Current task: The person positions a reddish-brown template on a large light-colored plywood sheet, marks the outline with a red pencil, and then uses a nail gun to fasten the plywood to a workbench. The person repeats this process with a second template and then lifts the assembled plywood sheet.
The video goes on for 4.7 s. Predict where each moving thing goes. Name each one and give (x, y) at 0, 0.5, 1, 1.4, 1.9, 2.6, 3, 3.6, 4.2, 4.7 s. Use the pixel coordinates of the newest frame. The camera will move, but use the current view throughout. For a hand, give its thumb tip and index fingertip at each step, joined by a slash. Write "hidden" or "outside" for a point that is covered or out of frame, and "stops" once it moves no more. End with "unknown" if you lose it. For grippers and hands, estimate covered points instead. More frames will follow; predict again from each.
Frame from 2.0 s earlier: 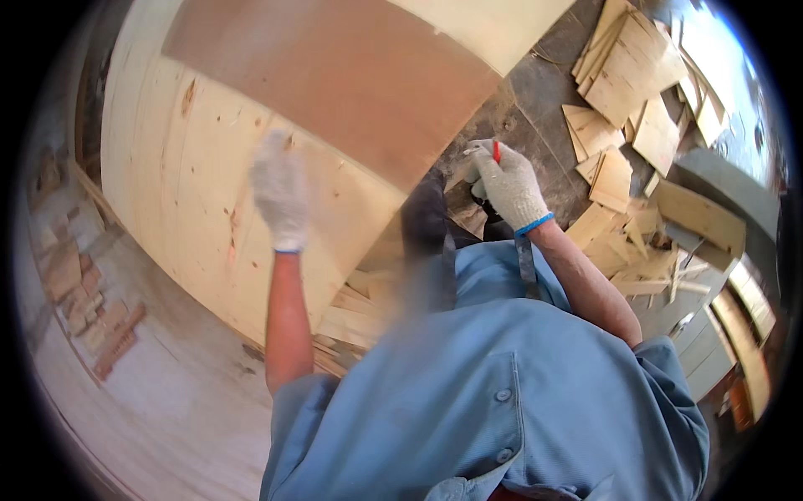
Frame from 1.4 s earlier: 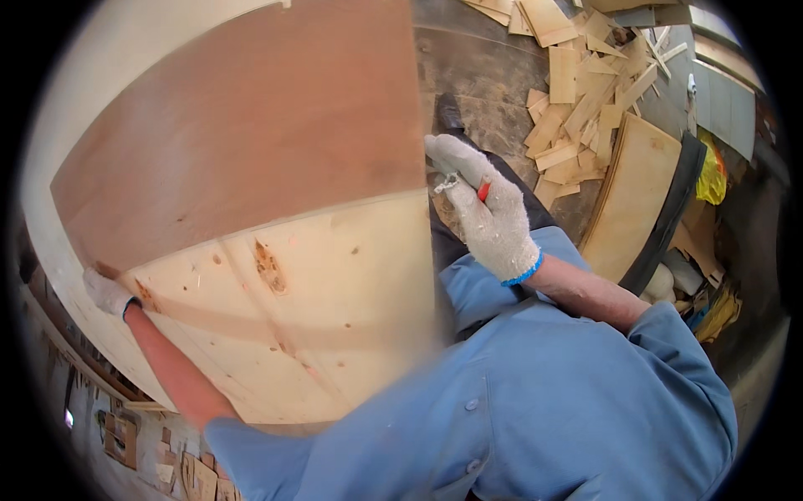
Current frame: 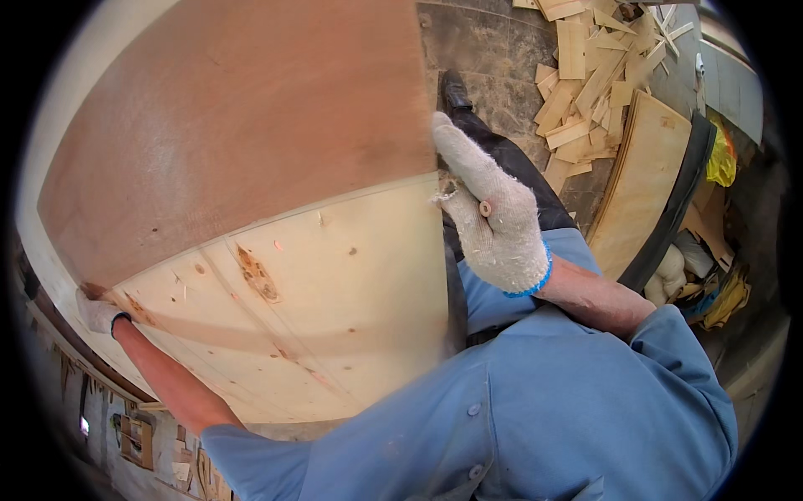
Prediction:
reddish-brown template board: (238, 125) (217, 131) (213, 138) (200, 138) (222, 95) (201, 132) (212, 137) (228, 143) (232, 132) (217, 152)
red pencil: (484, 208) (479, 225) (497, 209) (513, 196) (526, 179) (520, 208) (516, 219) (482, 237) (540, 134) (81, 60)
left hand: (80, 292)/(88, 285) (86, 298)/(88, 291) (91, 288)/(92, 281) (88, 291)/(87, 286) (89, 317)/(84, 309) (90, 313)/(88, 303) (94, 312)/(90, 305) (99, 312)/(91, 308) (99, 272)/(93, 268) (107, 191)/(93, 208)
right hand: (456, 191)/(440, 131) (459, 210)/(443, 148) (475, 194)/(458, 138) (488, 184)/(469, 126) (492, 172)/(473, 116) (499, 193)/(477, 139) (489, 204)/(460, 145) (463, 223)/(444, 166) (511, 100)/(473, 97) unknown

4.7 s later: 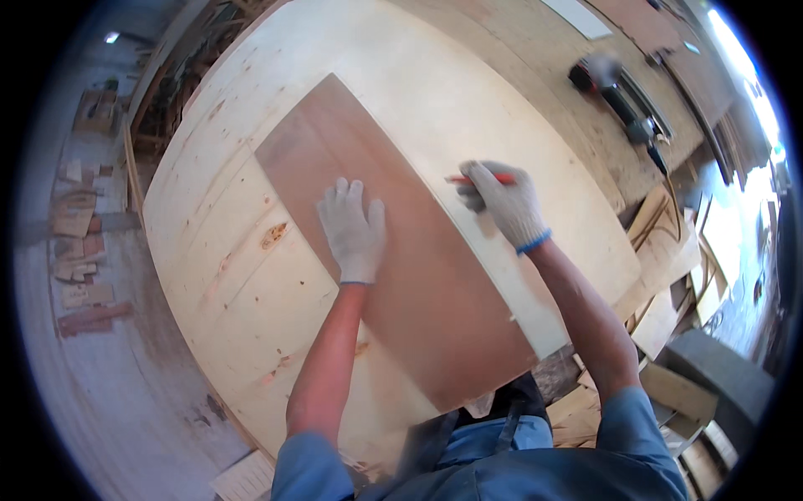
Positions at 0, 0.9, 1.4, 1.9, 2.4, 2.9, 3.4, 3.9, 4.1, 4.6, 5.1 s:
red pencil: (483, 179) (344, 61) (469, 178) (514, 241) (554, 325) (577, 382) (551, 322) (554, 322) (553, 324) (553, 326) (541, 345)
left hand: (379, 202)/(362, 183) (384, 209)/(367, 182) (379, 201)/(363, 181) (379, 196)/(363, 179) (373, 192)/(358, 175) (370, 190)/(357, 172) (371, 190)/(358, 172) (363, 186)/(351, 168) unknown
right hand: (473, 163)/(464, 173) (336, 63)/(348, 68) (440, 178)/(441, 182) (489, 240)/(486, 238) (547, 320)/(537, 312) (562, 375)/(559, 372) (543, 316)/(534, 315) (540, 315)/(535, 313) (543, 316)/(533, 315) (544, 317)/(536, 313) (534, 332)/(529, 323)

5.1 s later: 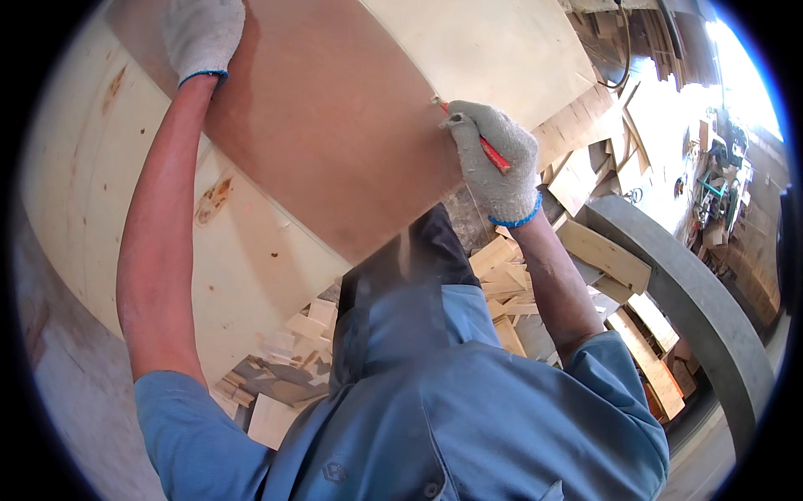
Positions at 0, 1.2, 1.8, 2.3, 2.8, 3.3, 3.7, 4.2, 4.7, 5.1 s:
red pencil: (481, 142) hidden hidden hidden hidden hidden (104, 56) (124, 64) (144, 101) (216, 89)

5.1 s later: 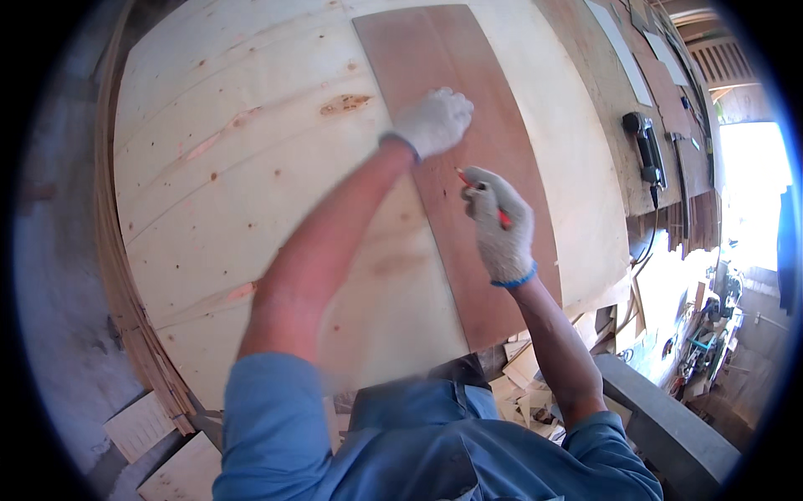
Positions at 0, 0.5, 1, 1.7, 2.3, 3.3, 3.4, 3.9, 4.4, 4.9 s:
reddish-brown template board: (467, 163) (467, 163) (467, 163) (476, 190) (446, 178) (556, 133) (586, 108) (643, 87) (698, 84) (648, 71)
red pencil: (487, 200) (383, 150) (463, 355) (568, 309) hidden (626, 236) (648, 208) (662, 157) (669, 115) (671, 81)
large light plywood sheet: (333, 106) (333, 106) (333, 106) (333, 106) (333, 106) (333, 106) (333, 106) (402, 96) (414, 103) (435, 95)
left hand: (462, 117)/(461, 108) (448, 105)/(453, 91) (455, 102)/(453, 96) (438, 292)/(426, 270) (439, 312)/(419, 294) (582, 216)/(567, 209) (606, 206)/(595, 200) (575, 270)/(576, 274) (580, 270)/(584, 277) (577, 272)/(582, 278)
right hand: (481, 185)/(466, 172) (383, 145)/(390, 141) (448, 334)/(453, 320) (550, 300)/(553, 296) (542, 278)/(537, 270) (609, 205)/(608, 203) (637, 183)/(636, 180) (676, 135)/(677, 135) (725, 79)/(724, 77) (672, 64)/(671, 73)

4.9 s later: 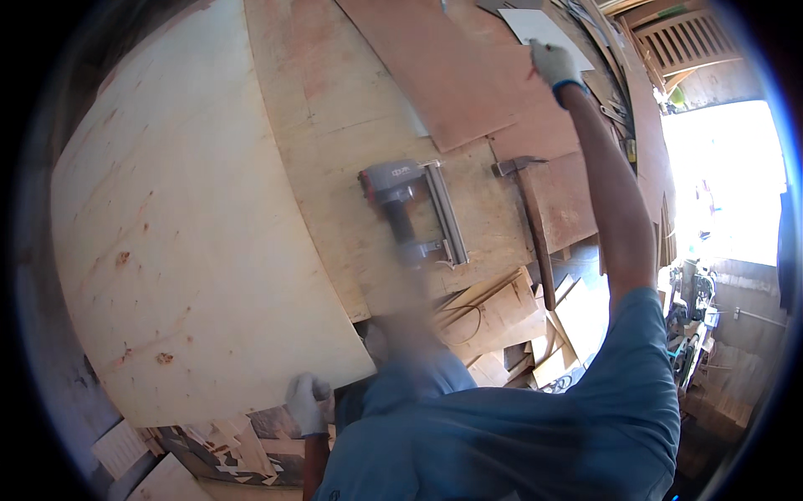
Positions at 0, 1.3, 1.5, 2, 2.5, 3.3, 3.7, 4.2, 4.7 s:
red pencil: (532, 71) (434, 93) stops
large light plywood sheet: (182, 219) (183, 300) (187, 291) (205, 270) (219, 258) (224, 287) (229, 305) (208, 292) (169, 274)
pneumatic nail gun: (412, 210) (408, 186) (414, 257) (400, 405) (340, 397) (338, 400) (296, 419) (366, 391) (456, 374)
left hand: (306, 376)/(315, 382) (271, 399)/(279, 388) (240, 406)/(247, 396) (231, 398)/(245, 395) (223, 403)/(238, 404) (229, 407)/(242, 404) (264, 432)/(268, 427) (312, 397)/(317, 381) (314, 386)/(321, 375)
right hand: (526, 42)/(534, 58) (399, 198)/(424, 178) (426, 246)/(428, 244) (422, 396)/(403, 395) (358, 386)/(338, 384) (351, 382)/(338, 389) (305, 398)/(290, 402) (385, 380)/(372, 382) (477, 363)/(462, 364)

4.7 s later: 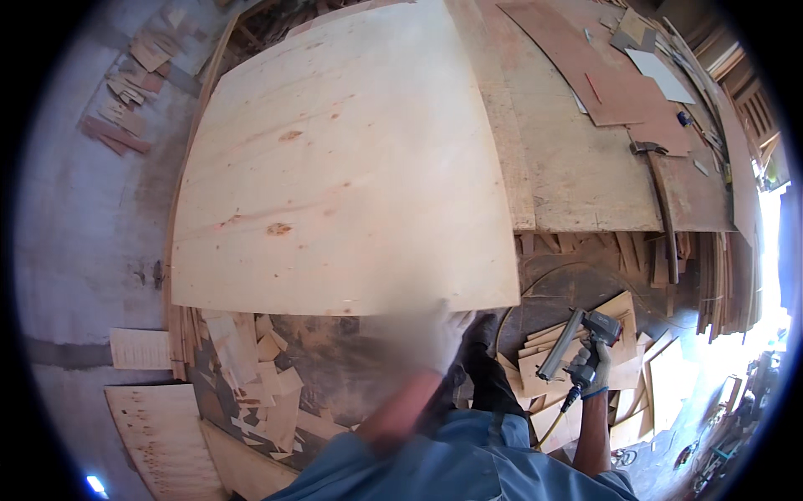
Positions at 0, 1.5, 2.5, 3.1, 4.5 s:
large light plywood sheet: (351, 150) (301, 217) (303, 187) (297, 160) (305, 191)
pneumatic nail gun: (581, 346) (506, 285) (413, 288) hidden (588, 159)
left hand: (444, 306)/(455, 298) (347, 339)/(355, 321) (278, 372)/(287, 355) (269, 378)/(282, 365) (350, 362)/(347, 353)
right hand: (601, 340)/(586, 340) (510, 275)/(505, 280) (397, 219)/(384, 227) (419, 208)/(406, 220) (559, 124)/(573, 120)

